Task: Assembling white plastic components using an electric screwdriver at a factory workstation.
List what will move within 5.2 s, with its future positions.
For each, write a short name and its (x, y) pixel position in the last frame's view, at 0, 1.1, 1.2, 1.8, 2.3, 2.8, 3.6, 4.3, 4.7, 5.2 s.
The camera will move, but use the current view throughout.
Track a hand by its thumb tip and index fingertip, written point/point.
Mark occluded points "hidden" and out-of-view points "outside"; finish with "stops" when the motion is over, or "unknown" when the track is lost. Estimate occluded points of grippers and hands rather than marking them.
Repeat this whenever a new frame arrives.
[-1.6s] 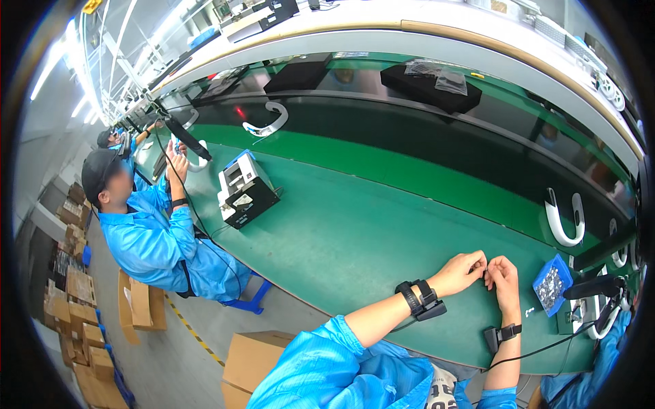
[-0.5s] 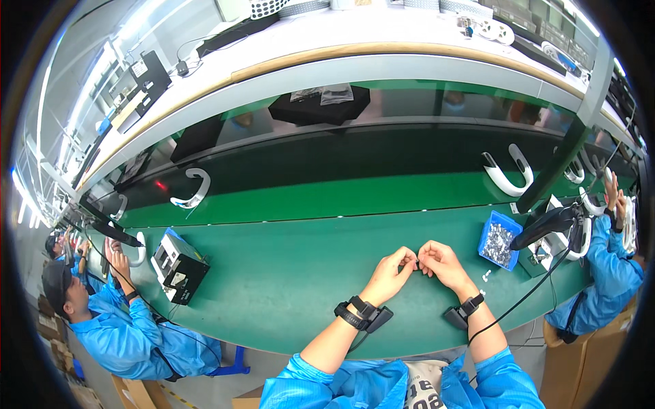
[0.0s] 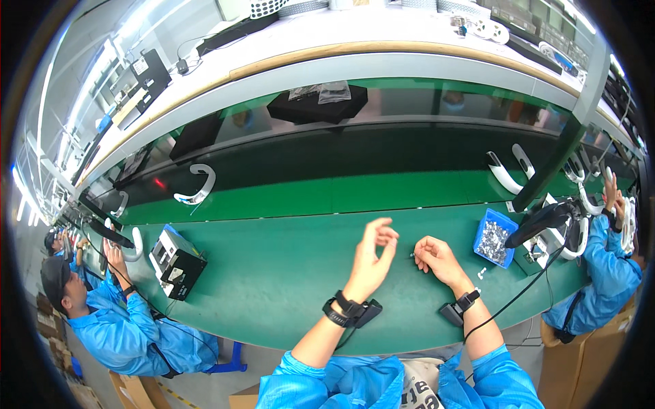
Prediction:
white U-shaped plastic housing: (206, 190) (206, 190) (206, 190) (206, 190) (206, 190) (206, 190) (206, 190) (206, 190) (206, 190) (363, 167)
right hand: (417, 251)/(416, 253) (426, 249)/(426, 250) (431, 251)/(430, 253) (473, 228)/(472, 230) (473, 233)/(471, 234) (473, 233)/(472, 234) (474, 237)/(472, 239) (472, 237)/(471, 238) (476, 235)/(475, 236) (480, 232)/(480, 234)

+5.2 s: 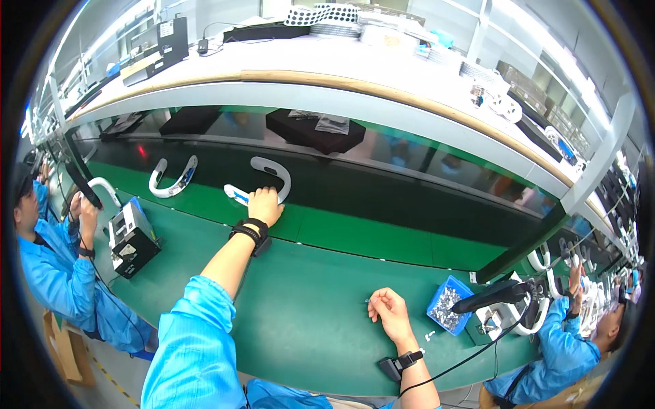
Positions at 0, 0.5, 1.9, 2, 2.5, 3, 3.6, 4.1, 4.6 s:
white U-shaped plastic housing: (278, 194) (304, 189) (389, 305) (385, 305) (370, 311) (354, 302) (387, 304) (400, 308) (409, 302)
black electric screwdriver: (489, 297) (489, 297) (489, 297) (489, 297) (513, 307) (533, 317) (536, 306) (553, 322) (545, 325)
left hand: (281, 207)/(275, 194) (316, 201)/(311, 204) (400, 342)/(407, 315) (398, 341)/(405, 314) (394, 347)/(399, 321) (395, 342)/(398, 321) (426, 337)/(429, 316) stops
right hand: (373, 298)/(372, 300) (373, 294)/(372, 296) (406, 344)/(413, 345) (407, 344)/(417, 344) (517, 318)/(532, 291) (553, 319)/(526, 299) (549, 313)/(525, 292) (577, 332)/(546, 303) (577, 334)/(512, 305)

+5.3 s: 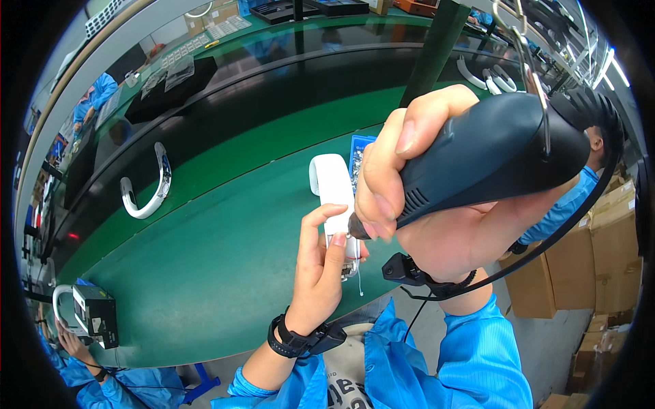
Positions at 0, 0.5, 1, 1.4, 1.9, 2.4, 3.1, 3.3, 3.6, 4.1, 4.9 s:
white U-shaped plastic housing: (334, 190) (318, 197) (303, 204) (287, 211) (271, 220) (253, 229) (235, 250) (229, 253) (224, 257) (209, 256) (188, 253)
black electric screwdriver: (481, 155) (463, 190) (433, 233) (404, 267) (340, 313) (262, 375) (419, 165) (414, 198) (338, 344) (90, 372) (105, 363)
left hand: (344, 235)/(340, 206) (326, 242)/(325, 212) (309, 251)/(309, 220) (293, 257)/(292, 227) (276, 267)/(276, 235) (258, 276)/(258, 246) (240, 292)/(239, 264) (236, 297)/(233, 270) (233, 304)/(230, 273) (219, 302)/(219, 272) (202, 301)/(201, 274)
right hand: (586, 180)/(414, 136) (583, 212)/(392, 166) (582, 272)/(362, 197) (575, 297)/(354, 213) (535, 370)/(274, 261) outside/(236, 287) (478, 165)/(412, 138) (489, 188)/(411, 162) (573, 340)/(341, 270) unknown

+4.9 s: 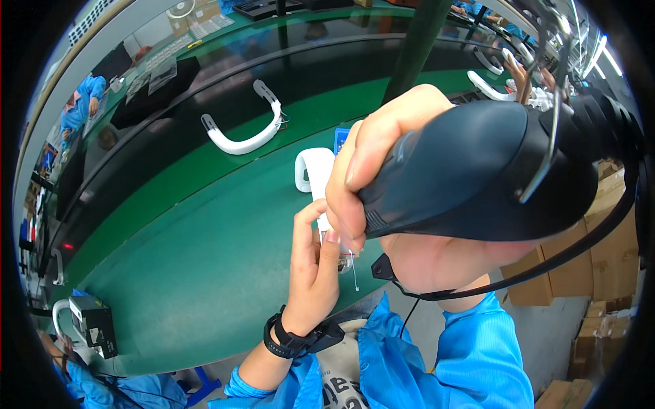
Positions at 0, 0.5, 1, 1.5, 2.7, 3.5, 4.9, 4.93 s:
white U-shaped plastic housing: (318, 179) (290, 191) (265, 230) (257, 235) (236, 236) (219, 233) (133, 192) (133, 192)
black electric screwdriver: (476, 174) (416, 212) (490, 269) (441, 144) (333, 281) (173, 347) (358, 265) (355, 265)
left hand: (334, 231)/(329, 203) (313, 246)/(308, 214) (286, 267)/(284, 236) (272, 273)/(269, 243) (280, 275)/(271, 241) (265, 275)/(253, 241) (193, 209)/(190, 195) (205, 219)/(204, 206)
right hand: (584, 225)/(374, 152) (529, 302)/(290, 184) (596, 302)/(411, 242) (488, 147)/(429, 121) (510, 334)/(292, 238) (124, 393)/(190, 266) (430, 283)/(344, 246) (427, 277)/(339, 245)

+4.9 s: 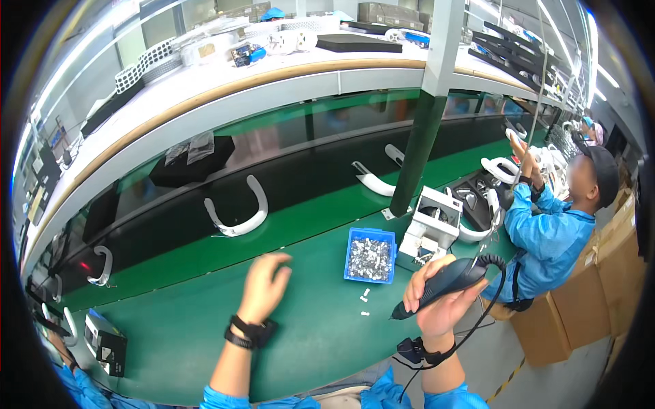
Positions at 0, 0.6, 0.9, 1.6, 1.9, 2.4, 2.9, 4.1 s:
black electric screwdriver: (444, 284) (372, 302) (359, 302) (346, 313) (331, 314) (325, 315) (352, 293) (348, 243)
left hand: (287, 271)/(287, 260) (353, 333)/(356, 331) (350, 332)/(350, 328) (357, 327)/(354, 326) (356, 325)/(351, 323) (353, 327)/(347, 326) (347, 327)/(336, 307) (324, 312)/(328, 306)
right hand: (492, 280)/(431, 274) (460, 280)/(393, 278) (444, 288)/(376, 280) (446, 284)/(386, 277) (432, 280)/(377, 277) (432, 290)/(374, 281) (435, 280)/(381, 264) (391, 270)/(389, 258)

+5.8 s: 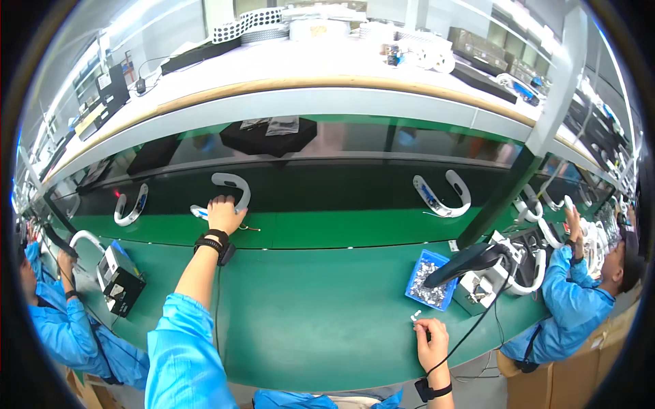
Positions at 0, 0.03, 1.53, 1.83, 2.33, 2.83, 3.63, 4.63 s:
white U-shaped plastic housing: (237, 201) (239, 202) (377, 290) (377, 289) (364, 296) (369, 294) (368, 285) hidden
black electric screwdriver: (463, 264) (463, 264) (463, 264) (463, 264) (481, 277) (495, 304) (469, 301) (455, 333)
left hand: (241, 209)/(234, 200) (243, 209)/(235, 199) (371, 334)/(370, 290) (372, 327)/(371, 292) (365, 326)/(363, 295) (370, 327)/(371, 295) (371, 323)/(372, 294) (372, 330)/(377, 300)
right hand: (420, 326)/(419, 325) (420, 327)/(420, 325) (383, 331)/(389, 326) (382, 331)/(390, 325) (476, 273)/(491, 254) (545, 318)/(491, 286) (509, 309)/(409, 277) (447, 312)/(383, 295)

